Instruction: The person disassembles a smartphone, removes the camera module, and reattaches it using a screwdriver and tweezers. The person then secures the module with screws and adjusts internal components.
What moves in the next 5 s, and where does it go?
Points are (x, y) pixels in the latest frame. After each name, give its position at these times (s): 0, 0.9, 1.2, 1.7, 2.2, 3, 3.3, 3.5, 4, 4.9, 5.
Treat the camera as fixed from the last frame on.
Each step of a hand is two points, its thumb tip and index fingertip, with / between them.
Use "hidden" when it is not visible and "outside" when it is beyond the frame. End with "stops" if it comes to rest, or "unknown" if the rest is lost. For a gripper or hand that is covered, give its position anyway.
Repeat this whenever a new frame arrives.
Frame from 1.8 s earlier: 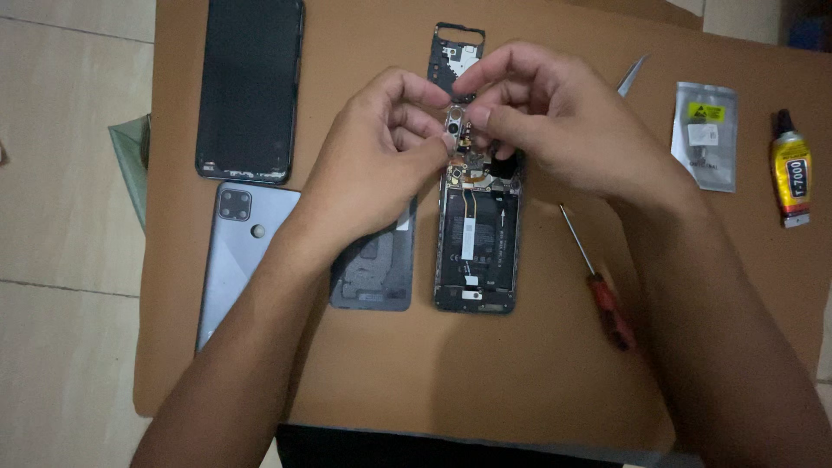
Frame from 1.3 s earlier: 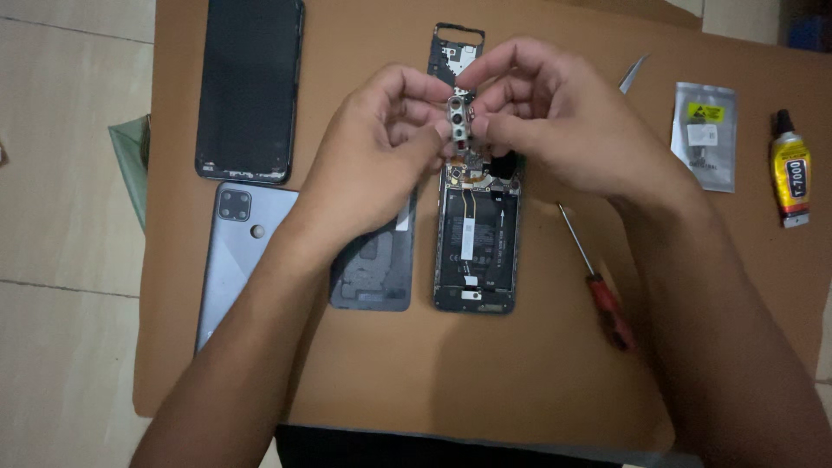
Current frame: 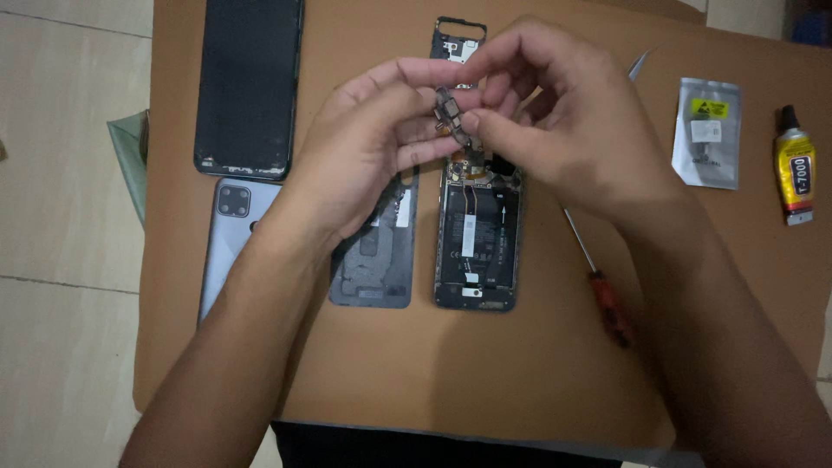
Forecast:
silver triple-lens camera module: (451, 116) (430, 117) (433, 105) (417, 74) (418, 73) (426, 115) (432, 131) (433, 131) (434, 137) stops
metal tweezers: (634, 72) (634, 72) (634, 72) (634, 72) (634, 72) (634, 72) (578, 128) (617, 74) (570, 84) (560, 112) (559, 112)
left hand: (422, 92)/(456, 74) (416, 85)/(412, 41) (412, 61)/(426, 49) (397, 62)/(396, 36) (404, 75)/(397, 35) (418, 109)/(424, 83) (428, 123)/(435, 100) (436, 122)/(441, 98) (431, 131)/(436, 109) (438, 127)/(436, 107) (438, 126)/(437, 106)
right hand: (468, 123)/(466, 81) (460, 152)/(461, 118) (463, 129)/(468, 106) (502, 158)/(481, 150) (485, 161)/(468, 153) (627, 81)/(609, 65) (650, 101)/(616, 74) (647, 68)/(642, 65) (513, 118)/(520, 93) (496, 142)/(507, 132) (496, 143)/(506, 133)

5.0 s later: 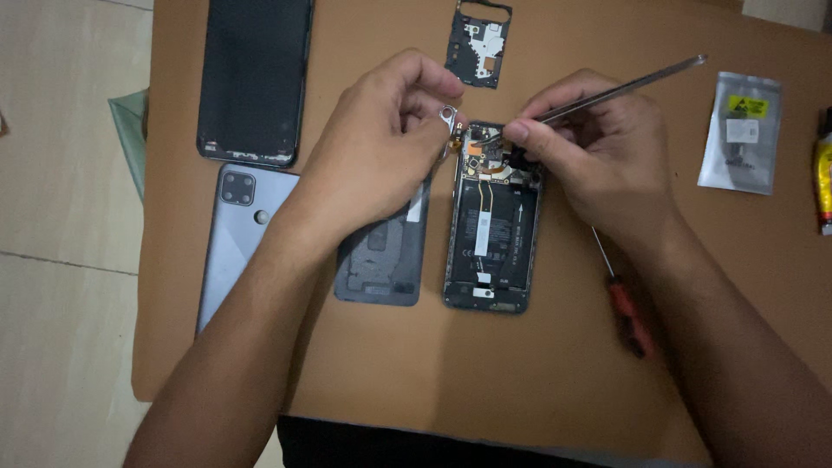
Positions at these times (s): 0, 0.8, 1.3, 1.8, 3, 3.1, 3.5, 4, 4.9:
silver triple-lens camera module: (450, 126) (447, 122) (461, 121) (475, 126) (439, 82) (442, 78) (437, 68) (457, 79) (481, 117)
metal tweezers: (593, 100) (628, 71) (603, 73) (595, 79) stops
small black camera with flex cable: hidden hidden hidden hidden (451, 135) (451, 135) (470, 122) (496, 103) (498, 114)
left hand: (455, 112)/(455, 91) (438, 119)/(451, 89) (452, 128)/(468, 88) (462, 136)/(467, 92) (431, 82)/(434, 47) (430, 78)/(433, 46) (422, 68)/(428, 35) (442, 82)/(454, 42) (466, 117)/(484, 83)
right hand: (516, 132)/(526, 121) (547, 99)/(559, 93) (581, 92)/(627, 14) (504, 143)/(499, 144) (496, 144)/(498, 135) (483, 140)/(488, 121) (451, 138)/(470, 122) (517, 115)/(500, 99) (514, 123)/(503, 103)

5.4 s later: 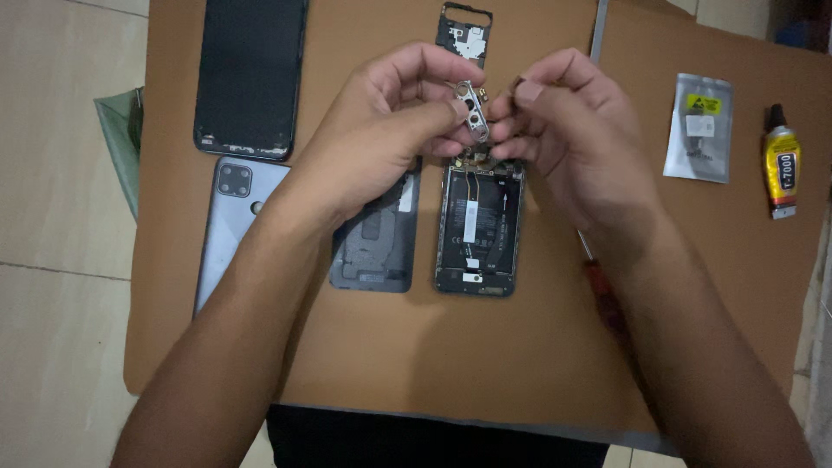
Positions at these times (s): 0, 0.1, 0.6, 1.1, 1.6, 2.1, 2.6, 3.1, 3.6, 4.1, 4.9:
silver triple-lens camera module: (472, 109) (472, 109) (471, 113) (471, 121) (473, 115) (459, 111) (456, 101) (456, 98) (444, 89) (440, 96) (478, 79)
small black camera with flex cable: (516, 86) (494, 98) (485, 120) hidden hidden hidden hidden hidden (459, 132) (456, 137) (541, 111)
left hand: (460, 105)/(477, 79) (461, 104)/(479, 78) (465, 107)/(482, 78) (465, 115)/(479, 91) (471, 126)/(480, 93) (453, 120)/(453, 82) (454, 112)/(448, 77) (454, 111)/(447, 77) (447, 99)/(442, 70) (436, 104)/(434, 69) (472, 88)/(470, 53)
right hand: (533, 83)/(525, 80) (517, 99)/(509, 89) (497, 115)/(510, 91) (488, 125)/(510, 79) (491, 132)/(508, 77) (488, 124)/(502, 105) (467, 163)/(473, 151) (470, 156)/(480, 141) (479, 152)/(477, 137) (465, 153)/(453, 125) (558, 108)/(558, 109)

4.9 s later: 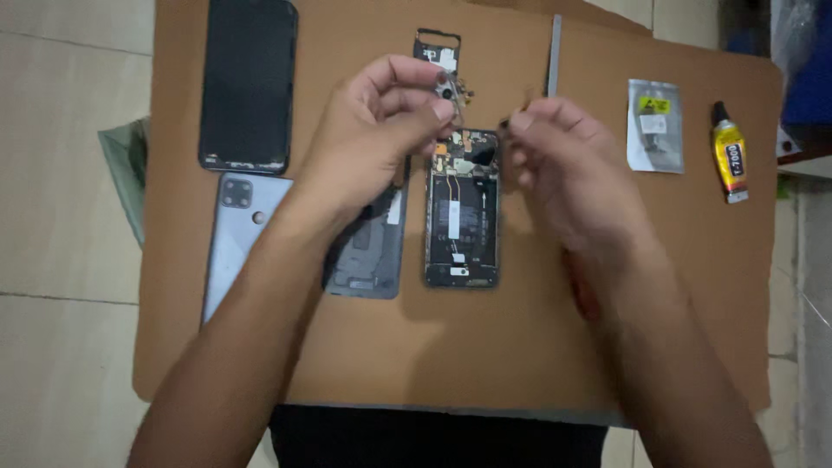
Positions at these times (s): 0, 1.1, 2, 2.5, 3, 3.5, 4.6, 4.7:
silver triple-lens camera module: (449, 97) (469, 103) (451, 122) (453, 130) (453, 137) (457, 140) (442, 143) (443, 144)
small black camera with flex cable: (507, 124) (488, 111) (471, 129) hidden hidden hidden hidden hidden
left hand: (444, 106)/(440, 75) (462, 115)/(453, 88) (449, 130)/(436, 98) (441, 140)/(434, 112) (433, 139)/(433, 114) (430, 136)/(428, 114) (429, 150)/(435, 124) (430, 151)/(433, 128)
right hand: (523, 121)/(523, 121) (500, 120)/(481, 129) (479, 142)/(484, 129) (459, 146)/(465, 108) (461, 154)/(463, 122) (462, 156)/(464, 135) (448, 157)/(455, 131) (448, 158)/(454, 133)

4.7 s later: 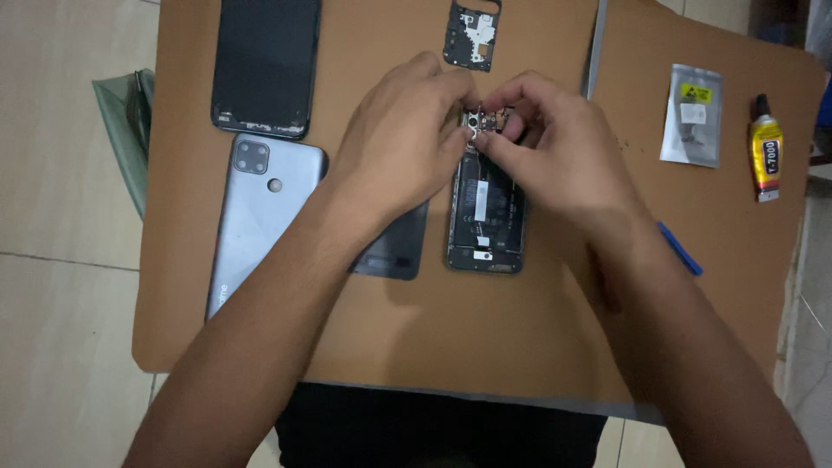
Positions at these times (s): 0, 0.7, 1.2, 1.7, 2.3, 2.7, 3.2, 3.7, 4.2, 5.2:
left hand: (460, 131)/(465, 106) (470, 140)/(470, 108) (460, 119)/(471, 101) (464, 136)/(466, 105) (469, 135)/(468, 105) (468, 134)/(468, 103) (466, 138)/(469, 103) (467, 134)/(467, 100) (469, 135)/(468, 100) (473, 143)/(472, 100)
right hand: (476, 140)/(485, 113) (569, 116)/(565, 96) (519, 158)/(504, 134) (516, 154)/(505, 129) (522, 158)/(496, 135) (519, 154)/(495, 135) (526, 153)/(499, 131) (522, 156)/(490, 127) (514, 159)/(490, 129) (523, 154)/(494, 122)

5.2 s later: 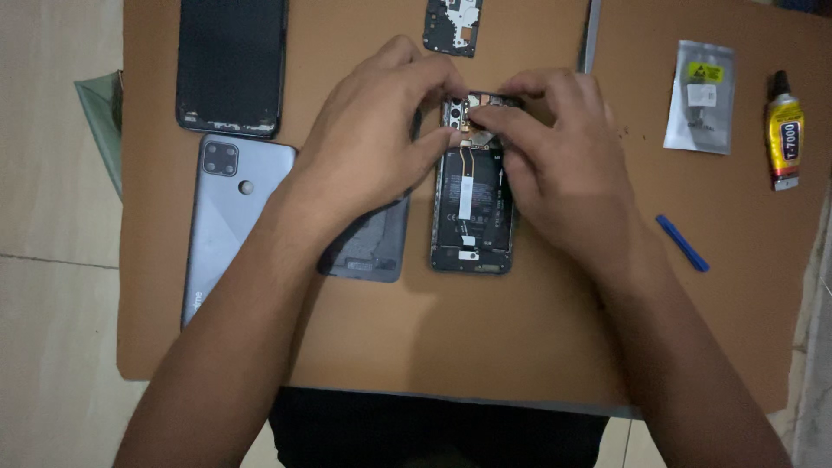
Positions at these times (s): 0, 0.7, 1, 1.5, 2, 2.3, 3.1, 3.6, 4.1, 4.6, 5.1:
right hand: (512, 147)/(480, 114) (525, 147)/(481, 117) (521, 150)/(467, 123) (575, 130)/(537, 105) (505, 144)/(476, 126) (503, 146)/(472, 124) (496, 144)/(472, 126) (504, 138)/(478, 120) (515, 143)/(485, 128) (509, 139)/(475, 125) (535, 133)/(503, 115)

